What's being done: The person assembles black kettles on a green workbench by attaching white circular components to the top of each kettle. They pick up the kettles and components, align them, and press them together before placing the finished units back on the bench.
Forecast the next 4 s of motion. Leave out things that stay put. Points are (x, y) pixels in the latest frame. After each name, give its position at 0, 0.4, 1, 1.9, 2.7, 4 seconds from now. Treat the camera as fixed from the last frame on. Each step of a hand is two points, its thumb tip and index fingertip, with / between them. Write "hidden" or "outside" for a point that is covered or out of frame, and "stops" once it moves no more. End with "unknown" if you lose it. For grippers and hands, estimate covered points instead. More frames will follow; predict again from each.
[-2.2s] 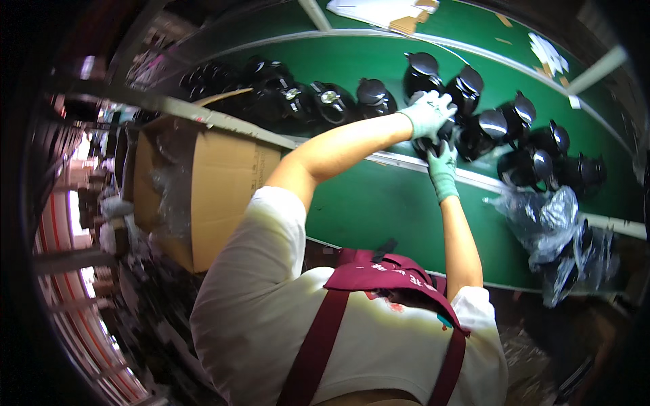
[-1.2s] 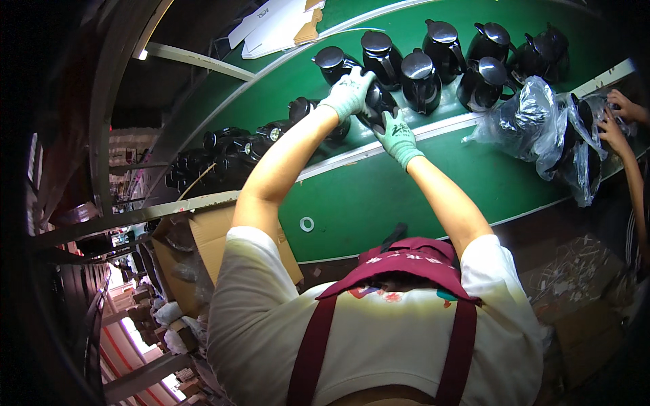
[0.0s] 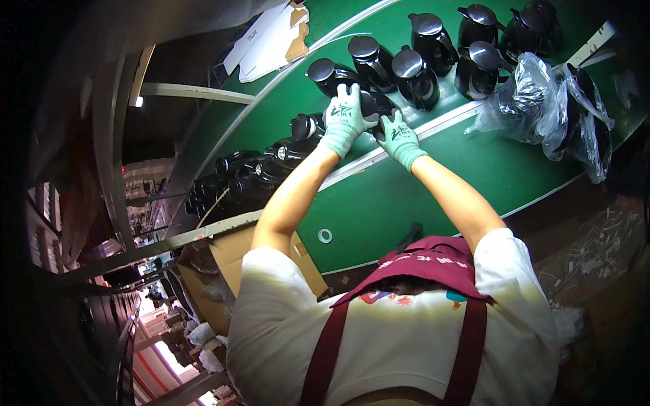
left hand: (374, 120)/(355, 91) (375, 113)/(350, 85) (365, 110)/(357, 64) (350, 123)/(375, 91) (424, 74)/(413, 45) (414, 83)/(416, 50)
right hand: (376, 136)/(383, 118) (378, 134)/(383, 116) (378, 132)/(385, 114) (381, 131)/(383, 113) (412, 103)/(425, 93) (415, 101)/(424, 94)

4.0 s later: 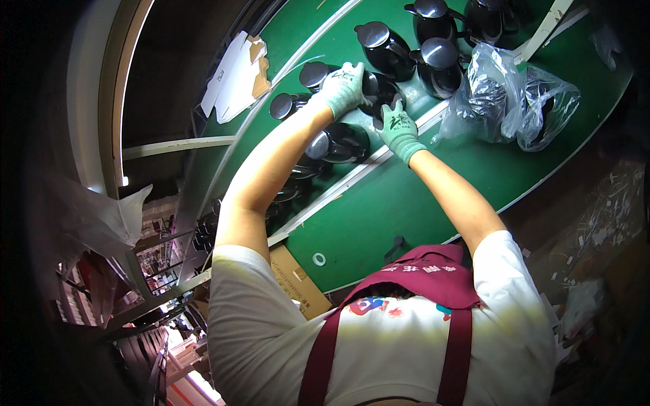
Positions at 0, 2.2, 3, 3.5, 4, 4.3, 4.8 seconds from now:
black kettle: (378, 94) (395, 79) stops
black kettle: (319, 78) (352, 94) (341, 100) (335, 96) (348, 72) stops
black kettle: (290, 106) (290, 106) hidden hidden (314, 103) stops
left hand: (366, 106)/(363, 70) (346, 108)/(339, 65) (328, 101)/(347, 88) (326, 92)/(327, 63) (311, 109)/(290, 84) (307, 107)/(281, 94) (307, 104)/(282, 88)
right hand: (374, 121)/(384, 111) (350, 121)/(361, 108) (352, 123)/(361, 115) (347, 115)/(360, 112) (322, 114)/(330, 99) (316, 116)/(323, 107) (317, 113)/(325, 108)

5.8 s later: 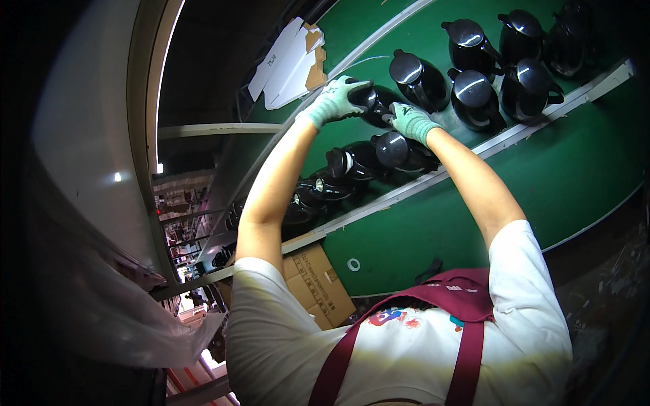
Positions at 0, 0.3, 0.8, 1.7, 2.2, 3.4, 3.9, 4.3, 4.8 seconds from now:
black kettle: (376, 105) (375, 109) (364, 117) (376, 111) stops
open cardboard box of plastic bags: (313, 287) (313, 287) (313, 287) (313, 287) (313, 287) (313, 287) (313, 287) (313, 287) (281, 273)
left hand: (369, 108)/(362, 79) (367, 115)/(359, 85) (346, 145)/(336, 108) (356, 166)/(346, 124) (364, 143)/(359, 127) (400, 273)/(385, 255) (378, 327)/(374, 320) (339, 358)/(336, 355) (309, 347)/(306, 341)
right hand: (383, 116)/(391, 110) (382, 118)/(390, 111) (376, 111)/(379, 98) (379, 171)/(382, 157) (380, 164)/(381, 157) (361, 198)/(357, 172) (361, 189)/(352, 171) (284, 335)/(271, 331) (303, 334)/(285, 322)

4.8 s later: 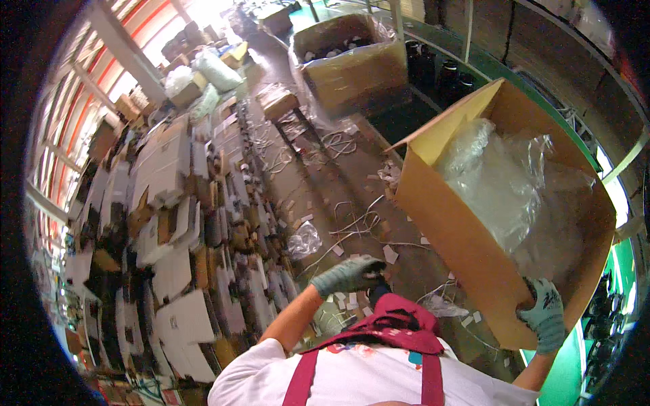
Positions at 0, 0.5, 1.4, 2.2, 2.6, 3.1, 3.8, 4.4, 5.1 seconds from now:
black and white kettle lid: hidden hidden hidden (376, 77) (398, 227) (516, 269) (601, 257) hidden hidden
black and white kettle lid: hidden hidden hidden (373, 96) (390, 244) (501, 317) (606, 282) (601, 286) (600, 284)
left hand: (378, 281)/(383, 265) (317, 54)/(316, 45) (394, 55)/(397, 49) (351, 85)/(364, 73) (386, 236)/(406, 234) (509, 280)/(524, 267) (599, 263)/(606, 244) (598, 293)/(608, 282) (597, 298)/(606, 278)
right hand: (518, 315)/(534, 279) (508, 318)/(525, 305) (340, 216)/(352, 216) (338, 195)/(371, 200) (378, 234)/(418, 247) (514, 319)/(506, 314) (606, 282)/(617, 271) (589, 304)/(596, 302) (583, 303)/(586, 300)

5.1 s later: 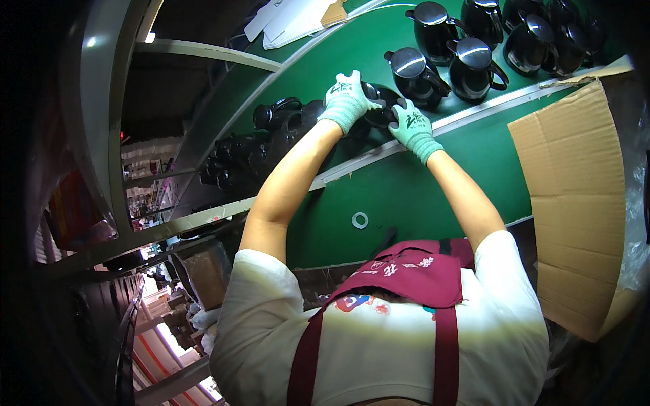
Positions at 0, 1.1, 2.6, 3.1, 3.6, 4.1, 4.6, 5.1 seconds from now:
black kettle: (378, 107) (377, 104) (386, 104) (385, 94) stops
black kettle: (351, 124) (351, 124) (351, 124) (330, 125) (338, 113) stops
black and white kettle lid: (364, 93) (365, 93) (373, 91) (370, 81) stops
left hand: (381, 109)/(358, 76) (368, 113)/(368, 66) (366, 103)/(382, 67) (328, 125)/(316, 89) (334, 124)/(318, 88) (330, 125)/(319, 85) (330, 112)/(323, 88) (330, 129)/(333, 90)
right hand: (391, 126)/(394, 111) (393, 121)/(397, 108) (403, 121)/(407, 105) (366, 137)/(368, 115) (352, 128)/(352, 107) (354, 125)/(355, 108) stops

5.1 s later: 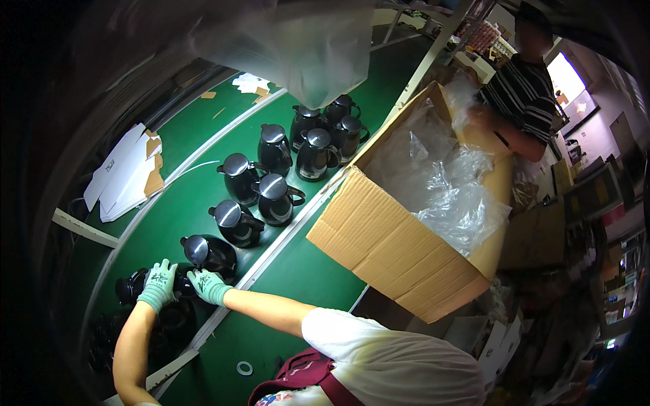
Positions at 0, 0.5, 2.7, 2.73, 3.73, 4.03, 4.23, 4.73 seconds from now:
left hand: (179, 299)/(169, 261) (174, 294)/(180, 269) (278, 361)/(271, 354) (279, 362)/(273, 355) (297, 373)/(291, 366) (286, 386)/(282, 380) (289, 405)/(284, 398) outside
right hand: (199, 288)/(191, 274) (203, 287)/(197, 275) (280, 335)/(280, 330) (280, 336)/(278, 331) (296, 353)/(296, 349) (310, 386)/(301, 375) (305, 403)/(295, 394) outside

